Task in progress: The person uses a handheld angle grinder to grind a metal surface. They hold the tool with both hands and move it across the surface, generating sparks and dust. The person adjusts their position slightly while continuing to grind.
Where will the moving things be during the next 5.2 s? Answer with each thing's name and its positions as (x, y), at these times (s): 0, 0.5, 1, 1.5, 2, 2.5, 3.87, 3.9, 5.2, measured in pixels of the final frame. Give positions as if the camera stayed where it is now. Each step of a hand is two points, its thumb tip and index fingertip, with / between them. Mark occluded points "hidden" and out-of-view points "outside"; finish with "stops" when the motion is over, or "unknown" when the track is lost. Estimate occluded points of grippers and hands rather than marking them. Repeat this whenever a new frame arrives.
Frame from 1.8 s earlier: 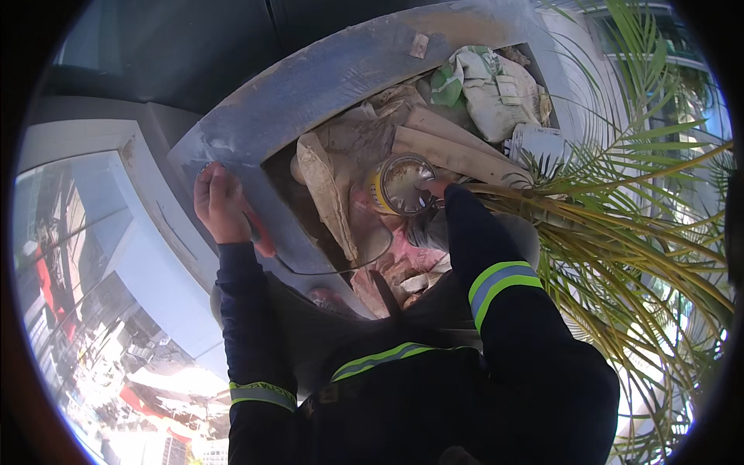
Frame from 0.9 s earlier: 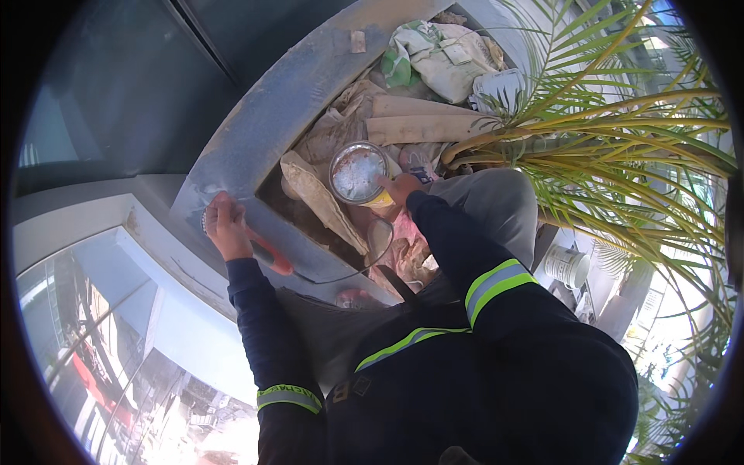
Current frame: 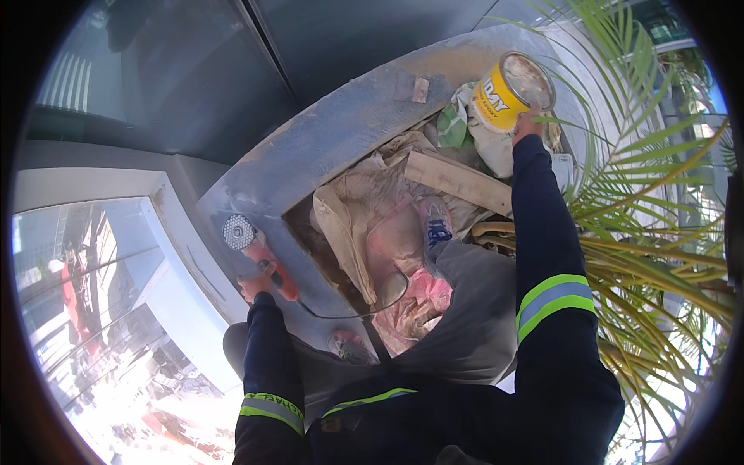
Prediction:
yellow tin can: (513, 92) (515, 120) stops
red angle grinder: (263, 258) (265, 255) (368, 226) (355, 216) (348, 176) (351, 165) (341, 168) (340, 169) (320, 170)
left hand: (270, 264)/(239, 277) (287, 261)/(271, 267) (378, 257)/(371, 228) (382, 291)/(327, 241) (372, 244)/(318, 205) (388, 230)/(315, 188) (370, 241)/(302, 207) (371, 241)/(305, 208) (362, 232)/(322, 217)
right hand: (535, 98)/(520, 108) (539, 128)/(524, 132) (374, 213)/(354, 215) (361, 227)/(340, 207) (343, 201)/(326, 180) (352, 174)/(324, 156) (344, 207)/(314, 180) (344, 207)/(315, 181) (313, 187)/(313, 187)

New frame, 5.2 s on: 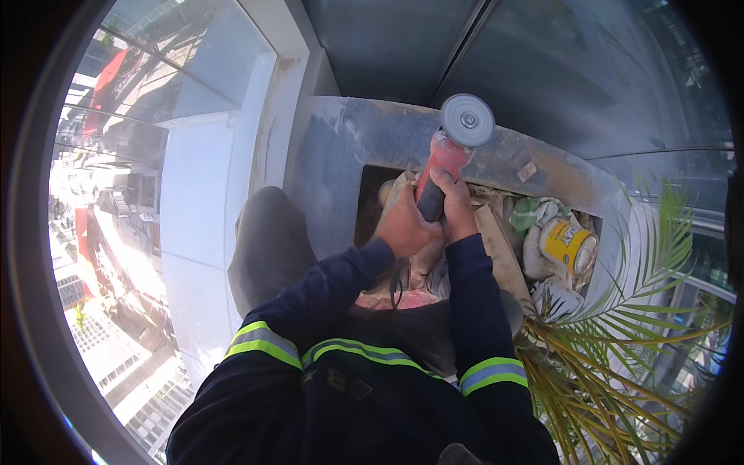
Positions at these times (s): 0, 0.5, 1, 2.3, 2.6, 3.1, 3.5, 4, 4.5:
red angle grinder: (448, 160) (461, 157) (445, 175) (398, 136) (392, 133) (372, 127) (382, 124) (382, 130) (356, 132)
left hand: (437, 223)/(415, 189) (430, 230)/(421, 177) (431, 238)/(419, 199) (380, 145)/(395, 151) (377, 143)/(388, 145) (360, 140)/(368, 138) (366, 139)/(374, 137) (366, 136)/(353, 133) (302, 35)/(303, 35)
right hand: (437, 166)/(430, 165) (445, 160)/(454, 157) (450, 174)/(433, 164) (385, 137)/(412, 120) (378, 136)/(410, 118) (360, 128)/(385, 112) (363, 124)/(396, 110) (369, 128)/(400, 116) (344, 133)/(372, 115)

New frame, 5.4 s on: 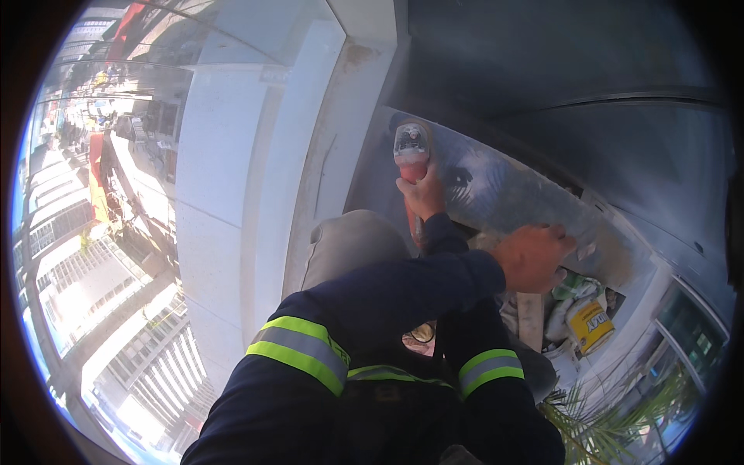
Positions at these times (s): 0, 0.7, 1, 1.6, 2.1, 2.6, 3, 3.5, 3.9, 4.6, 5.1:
red angle grinder: (413, 172) (457, 180) (467, 184) (462, 177) (491, 188) (456, 174) (482, 185) (508, 199) (478, 184) (475, 181) (492, 188)
left hand: (555, 275)/(567, 247) (560, 297)/(569, 274) (561, 298)/(571, 276) (559, 293)/(568, 272) (558, 290)/(566, 268) (558, 289)/(566, 267) (559, 286)/(565, 265) stops
right hand: (401, 178)/(430, 154) (443, 177)/(481, 167) (453, 182)/(491, 173) (447, 178)/(485, 167) (477, 183)/(514, 178) (441, 177)/(481, 164) (469, 185)/(504, 178) (496, 195)/(526, 198) (465, 185)/(501, 175) (460, 180)/(498, 171) (480, 186)/(514, 180)

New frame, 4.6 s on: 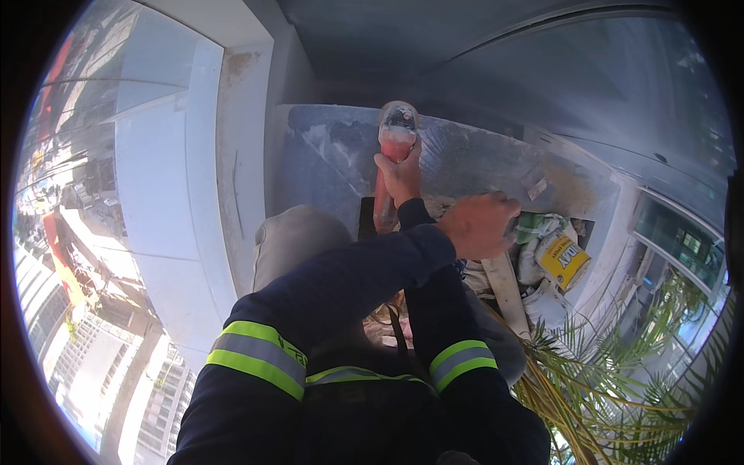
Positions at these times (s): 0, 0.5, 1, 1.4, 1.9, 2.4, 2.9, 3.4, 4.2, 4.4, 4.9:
red angle grinder: (394, 152) (415, 154) (415, 154) (328, 148) (438, 151) (466, 134) (458, 123) (444, 120) (434, 111) (443, 113) (454, 122)
left hand: (507, 239)/(509, 213) (505, 237)/(505, 211) (510, 237)/(512, 213) (502, 232)/(505, 202) (441, 159)/(406, 149) (479, 129)/(462, 139) (462, 113)/(456, 125) (451, 109)/(447, 118) (439, 101)/(429, 111) (448, 103)/(443, 114) (460, 110)/(464, 120)
right hand: (377, 156)/(417, 135) (401, 156)/(438, 138) (400, 157)/(434, 140) (313, 160)/(350, 129) (435, 151)/(453, 136) (455, 107)/(448, 119) (433, 99)/(430, 117) (419, 97)/(417, 114) (408, 91)/(409, 112) (418, 92)/(418, 114) (432, 97)/(432, 115)

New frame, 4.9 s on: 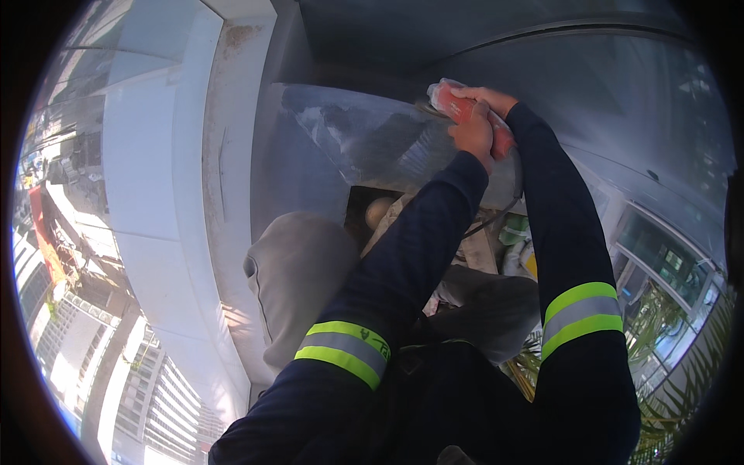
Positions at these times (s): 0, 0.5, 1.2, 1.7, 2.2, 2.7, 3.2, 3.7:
red angle grinder: (467, 115) (475, 122) (466, 115) (485, 127) (480, 120) (518, 167) (470, 162) (379, 137)
left hand: (476, 104)/(477, 114) (481, 111)/(483, 118) (473, 104)/(456, 113) (493, 117)/(487, 125) (489, 110)/(471, 119) (522, 214)/(507, 172) (499, 276)/(516, 250) (520, 283)/(538, 254)
right hand: (448, 86)/(444, 105) (464, 97)/(462, 116) (451, 89)/(450, 108) (474, 102)/(468, 119) (465, 95)/(463, 117) (514, 168)/(521, 151) (458, 167)/(492, 151) (363, 148)/(407, 115)

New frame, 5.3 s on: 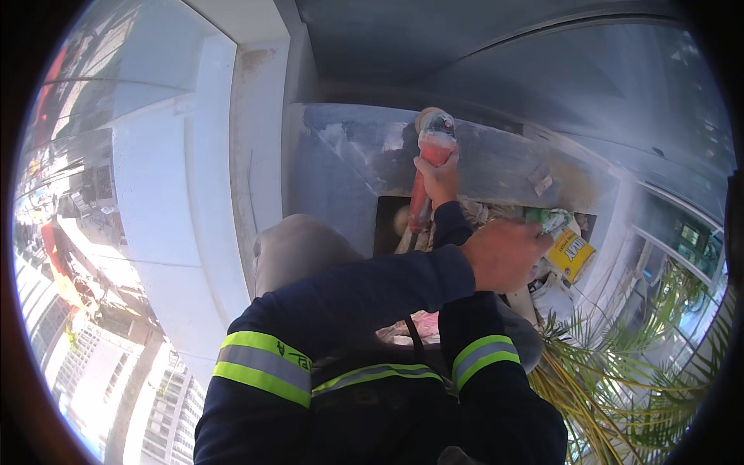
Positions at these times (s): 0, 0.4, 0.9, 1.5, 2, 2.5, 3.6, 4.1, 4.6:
red angle grinder: (432, 157) (375, 153) (358, 157) (371, 160) (375, 162) (376, 174) (395, 161) (404, 162) (406, 168)
left hand: (526, 270)/(540, 243) (531, 267)/(543, 240) (535, 261)/(547, 232) (541, 258)/(558, 231) (541, 262)/(558, 237) (539, 261)/(553, 240) (550, 262)/(556, 249) (540, 263)/(555, 240) (548, 258)/(551, 248)
right hand: (420, 157)/(455, 139) (360, 162)/(396, 130) (344, 170)/(371, 129) (359, 168)/(388, 129) (363, 169)/(394, 131) (365, 188)/(387, 150) (381, 168)/(410, 137) (390, 168)/(422, 134) (393, 175)/(420, 140)

